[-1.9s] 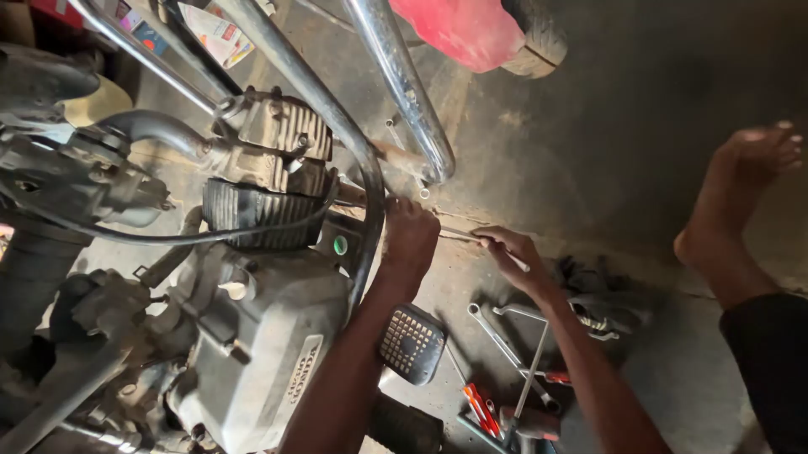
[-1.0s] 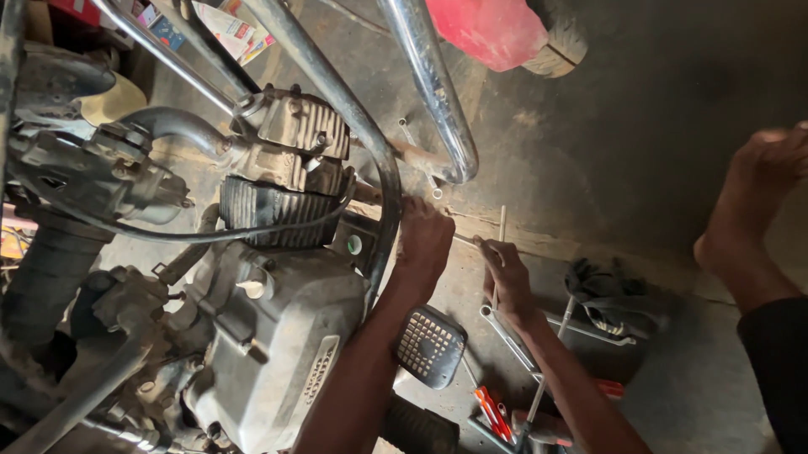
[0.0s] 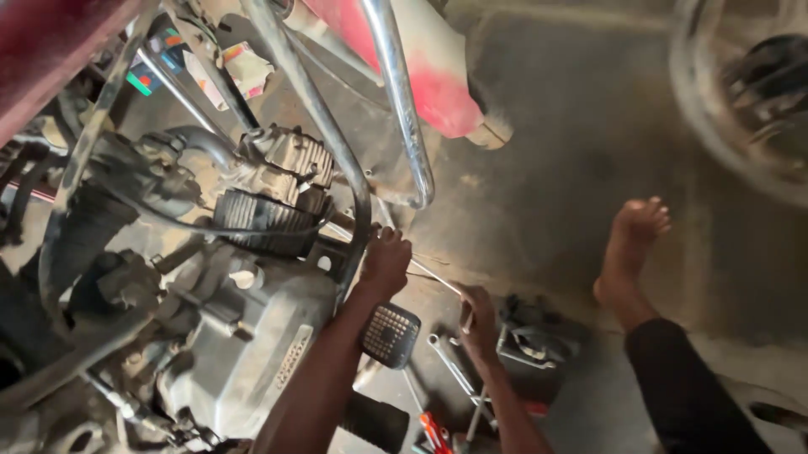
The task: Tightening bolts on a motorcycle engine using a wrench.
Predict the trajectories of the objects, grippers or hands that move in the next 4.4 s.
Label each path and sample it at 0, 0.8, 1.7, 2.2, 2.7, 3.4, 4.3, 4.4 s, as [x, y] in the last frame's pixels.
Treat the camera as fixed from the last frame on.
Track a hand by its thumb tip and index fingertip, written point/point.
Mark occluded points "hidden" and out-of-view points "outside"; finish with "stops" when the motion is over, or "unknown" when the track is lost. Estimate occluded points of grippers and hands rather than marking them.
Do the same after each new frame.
T-handle socket wrench: [427, 271] [478, 293] [393, 372] stops
left hand: [398, 264]/[402, 252] [407, 174]/[409, 172] outside outside/[160, 446] outside/[158, 453] [218, 443]/[174, 431] outside/[164, 437] [260, 436]/[220, 420]
right hand: [466, 300]/[455, 282] [492, 333]/[494, 321] [611, 170]/[629, 132] [465, 335]/[463, 321] [392, 426]/[385, 416] [351, 405]/[338, 393] [493, 314]/[496, 314] [514, 326]/[516, 328]

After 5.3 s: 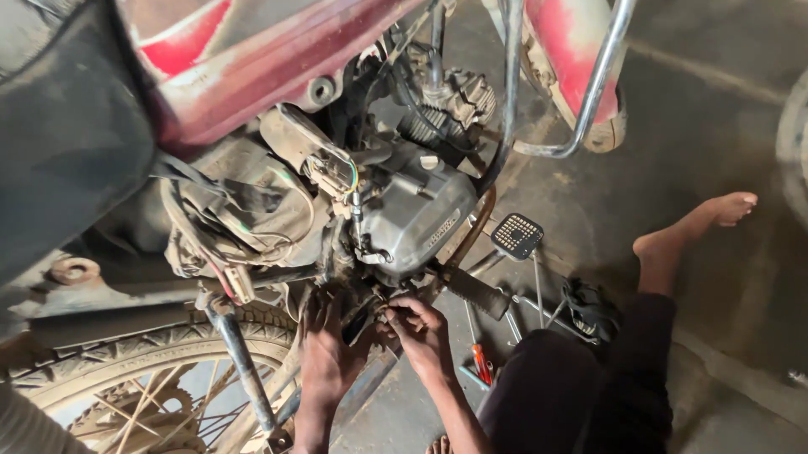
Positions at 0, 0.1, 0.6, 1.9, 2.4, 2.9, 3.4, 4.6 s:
left hand: [375, 329]/[342, 289] [372, 325]/[339, 292] [362, 340]/[331, 285] [367, 345]/[328, 305] [375, 331]/[331, 285] [371, 328]/[330, 283] [370, 315]/[332, 281] [371, 352]/[331, 307]
right hand: [388, 314]/[388, 304] [386, 313]/[386, 304] [384, 307]/[388, 301] [382, 327]/[385, 298] [382, 334]/[388, 299] [384, 330]/[387, 300] [379, 337]/[388, 305] [384, 316]/[386, 304]

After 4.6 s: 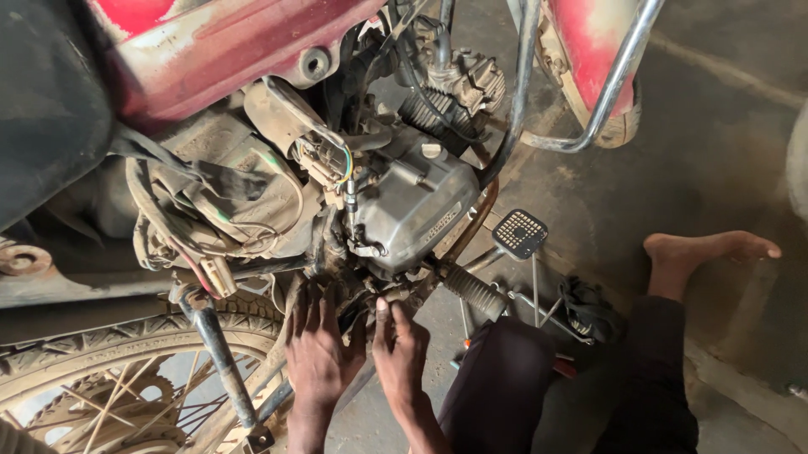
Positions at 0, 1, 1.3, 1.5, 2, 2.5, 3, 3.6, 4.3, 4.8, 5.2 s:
left hand: [363, 354]/[324, 305] [364, 336]/[320, 283] [323, 354]/[322, 294] [323, 351]/[328, 299] [359, 346]/[319, 290] [335, 343]/[325, 298] [359, 344]/[321, 281] [332, 347]/[327, 313] [360, 327]/[327, 274] [354, 337]/[322, 281] [356, 350]/[319, 296]
right hand: [379, 317]/[381, 304] [372, 337]/[378, 313] [371, 318]/[387, 302] [383, 305]/[377, 310] [386, 298]/[372, 324] [385, 307]/[375, 315] [387, 296]/[378, 313] [375, 301]/[391, 294] [365, 304]/[377, 305] [362, 308]/[384, 293] [369, 308]/[376, 304]

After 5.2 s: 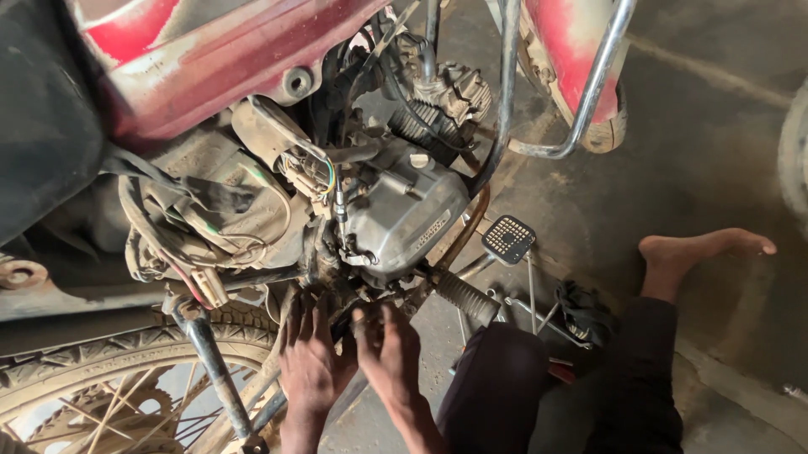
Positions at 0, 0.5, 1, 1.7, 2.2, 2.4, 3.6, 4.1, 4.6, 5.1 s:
long silver ring spanner: hidden hidden hidden [499, 306] [499, 306] [499, 306] [483, 326] [492, 321] [578, 335] [647, 358]
left hand: [352, 360]/[314, 307] [349, 367]/[322, 310] [327, 358]/[324, 308] [329, 352]/[320, 299] [323, 371]/[314, 321] [355, 362]/[313, 304] [317, 344]/[340, 318] [328, 314]/[370, 304] [336, 321]/[370, 301] [344, 321]/[371, 308]
right hand: [363, 317]/[371, 313] [372, 312]/[369, 320] [368, 314]/[365, 319] [361, 318]/[373, 315] [360, 310]/[360, 325] [366, 308]/[371, 319] [480, 326]/[492, 315] [490, 318]/[498, 320] [591, 337]/[591, 338] [658, 362]/[661, 362]

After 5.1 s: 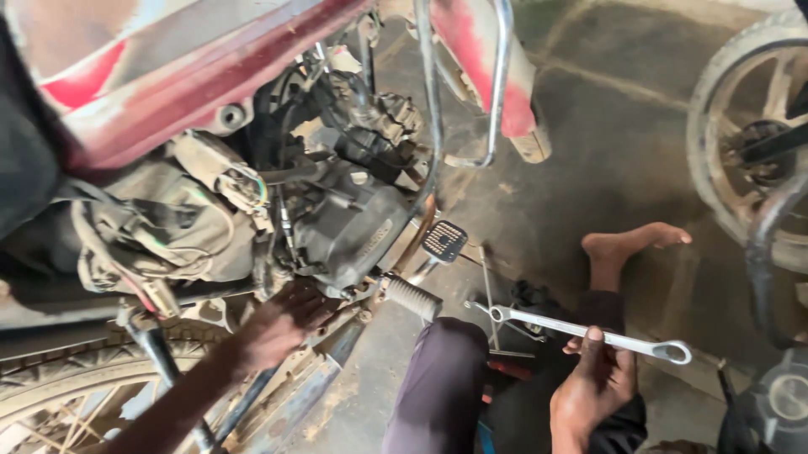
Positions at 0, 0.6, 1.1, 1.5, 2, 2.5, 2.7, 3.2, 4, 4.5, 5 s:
long silver ring spanner: [588, 333] [480, 346] [409, 311] [343, 282] [353, 271] [406, 280] [391, 271] [387, 256] [333, 268] [383, 267] [335, 283]
left hand: [309, 320]/[337, 306] [307, 317]/[328, 294] [318, 344]/[317, 289] [345, 326]/[301, 297] [337, 318]/[303, 294] [350, 334]/[300, 305] [347, 332]/[301, 301] [337, 336]/[295, 305] [340, 349]/[308, 343] [331, 330]/[287, 301] [323, 343]/[291, 303]
right hand: [590, 334]/[593, 334] [486, 345]/[490, 334] [405, 307]/[407, 301] [322, 290]/[319, 275] [331, 263]/[331, 261] [415, 249]/[407, 258] [387, 253]/[383, 257] [382, 235]/[377, 240] [311, 272]/[312, 264] [382, 238]/[379, 241] [325, 272]/[325, 263]

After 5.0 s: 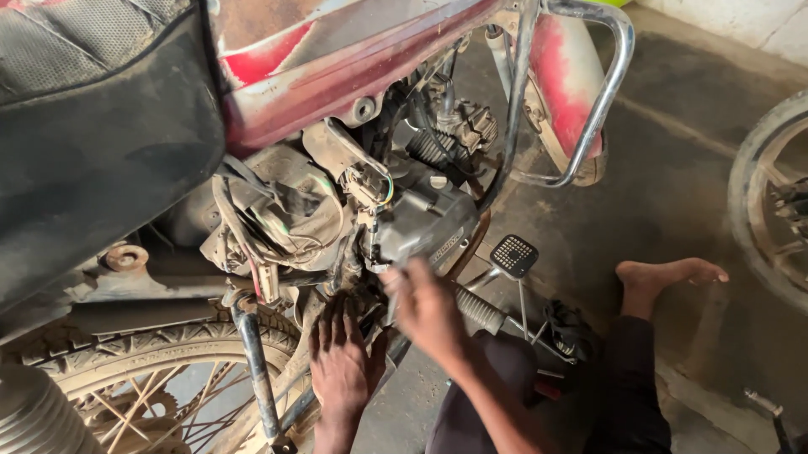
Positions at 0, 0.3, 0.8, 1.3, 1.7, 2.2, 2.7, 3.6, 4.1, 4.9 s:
long silver ring spanner: [394, 288] [371, 291] [436, 266] [340, 315] [363, 292] [441, 278] [339, 315] [428, 287] [429, 278] [427, 288]
left hand: [372, 347]/[343, 305] [353, 366]/[348, 339] [379, 332]/[340, 301] [345, 367]/[340, 348] [381, 348]/[336, 309] [380, 351]/[335, 319] [356, 358]/[342, 348] [376, 351]/[335, 311] [372, 365]/[335, 346] [371, 368]/[336, 350]
right hand: [398, 275]/[396, 266] [357, 295]/[359, 287] [437, 247]/[432, 251] [333, 317]/[342, 306] [358, 293]/[359, 267] [450, 252]/[443, 261] [326, 314]/[337, 311] [431, 272]/[425, 269] [438, 257]/[430, 260] [444, 258]/[438, 263]

